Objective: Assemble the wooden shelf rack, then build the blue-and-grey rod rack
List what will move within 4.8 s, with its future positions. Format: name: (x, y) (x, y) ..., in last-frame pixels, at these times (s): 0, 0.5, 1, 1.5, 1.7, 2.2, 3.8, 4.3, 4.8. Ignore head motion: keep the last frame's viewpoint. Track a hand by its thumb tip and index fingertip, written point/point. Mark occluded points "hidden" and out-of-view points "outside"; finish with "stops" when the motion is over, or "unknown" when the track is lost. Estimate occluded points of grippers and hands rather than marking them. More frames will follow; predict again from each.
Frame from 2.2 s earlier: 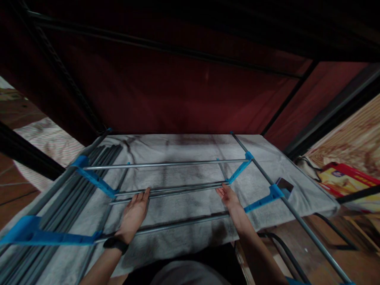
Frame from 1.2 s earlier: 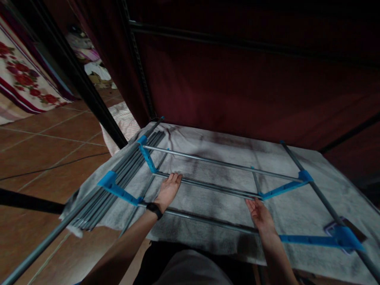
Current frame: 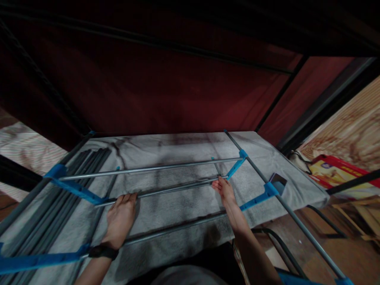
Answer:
left hand: (132, 203)/(137, 195) (132, 202)/(137, 194) (133, 204)/(139, 198) (135, 207)/(144, 197) (136, 207)/(142, 197) (136, 207)/(141, 198) (139, 206)/(146, 196) stops
right hand: (219, 177)/(219, 181) (219, 176)/(221, 180) (219, 182)/(219, 184) (219, 186)/(219, 187) stops

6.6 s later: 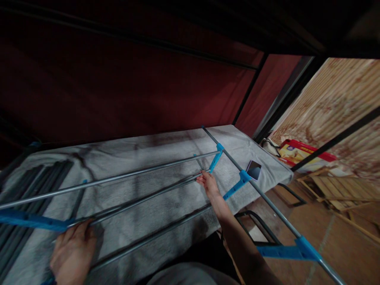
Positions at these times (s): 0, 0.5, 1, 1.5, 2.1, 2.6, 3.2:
blue-and-grey rod rack frame: (166, 202) (166, 202) (166, 202) (161, 200) (163, 201) (159, 201) (153, 202)
grey metal rod: (157, 195) (158, 194) (158, 194) (150, 196) (149, 195) stops
right hand: (202, 171)/(203, 174) (202, 171)/(203, 173) (203, 171)/(203, 173) (213, 177)/(215, 176) (208, 180)/(214, 171) (203, 187)/(207, 181) (169, 185)/(168, 183)

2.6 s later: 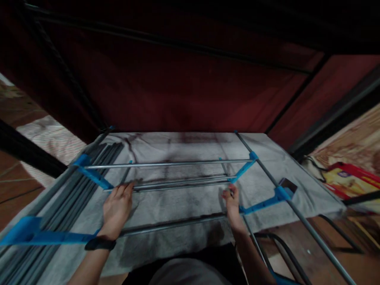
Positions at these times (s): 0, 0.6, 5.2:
blue-and-grey rod rack frame: (182, 193) (180, 192) (167, 201)
grey metal rod: (176, 183) (176, 183) (168, 186)
left hand: (131, 193)/(135, 184) (133, 192)/(136, 184) (102, 179)/(112, 181)
right hand: (226, 191)/(230, 186) (196, 180)/(194, 178) (117, 189)/(113, 187)

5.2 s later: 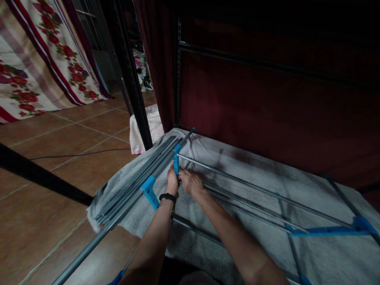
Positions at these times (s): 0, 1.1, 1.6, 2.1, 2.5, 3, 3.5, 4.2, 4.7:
blue-and-grey rod rack frame: (218, 212) hidden hidden (234, 208) (247, 211) (245, 211) (245, 210) (243, 213) (234, 213)
right hand: (182, 177)/(178, 173) (186, 182)/(186, 174) (203, 187)/(201, 184) (292, 229)/(296, 220) (345, 229)/(347, 216) (344, 222)/(349, 211) (343, 221)/(352, 211) (341, 221)/(349, 212) (336, 221)/(339, 213)

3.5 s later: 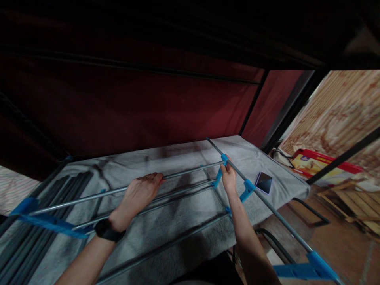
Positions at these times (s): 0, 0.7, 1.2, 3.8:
blue-and-grey rod rack frame: (165, 207) (166, 211) (159, 218) (174, 208)
left hand: (162, 182)/(162, 181) (163, 181)/(161, 181) (157, 186)/(154, 181) unknown
right hand: (222, 165)/(224, 156) (221, 166)/(224, 157) (220, 167)/(222, 161) (215, 189)/(214, 183)

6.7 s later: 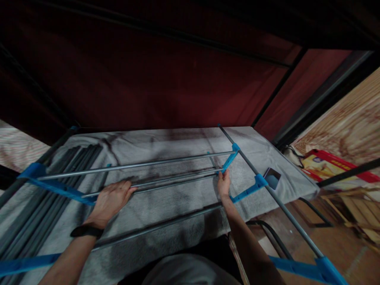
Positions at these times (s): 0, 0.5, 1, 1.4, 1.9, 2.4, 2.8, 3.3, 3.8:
blue-and-grey rod rack frame: (169, 190) (168, 191) (166, 196) (167, 196) (168, 199) (167, 195) (167, 196) (167, 196) (171, 194)
left hand: (135, 190)/(131, 192) (137, 189)/(132, 191) (80, 204)/(77, 203) (81, 194)/(87, 195) (79, 198)/(83, 204) (81, 196)/(85, 201) (82, 197)/(85, 203) (82, 200)/(89, 201) (84, 209)/(80, 208)

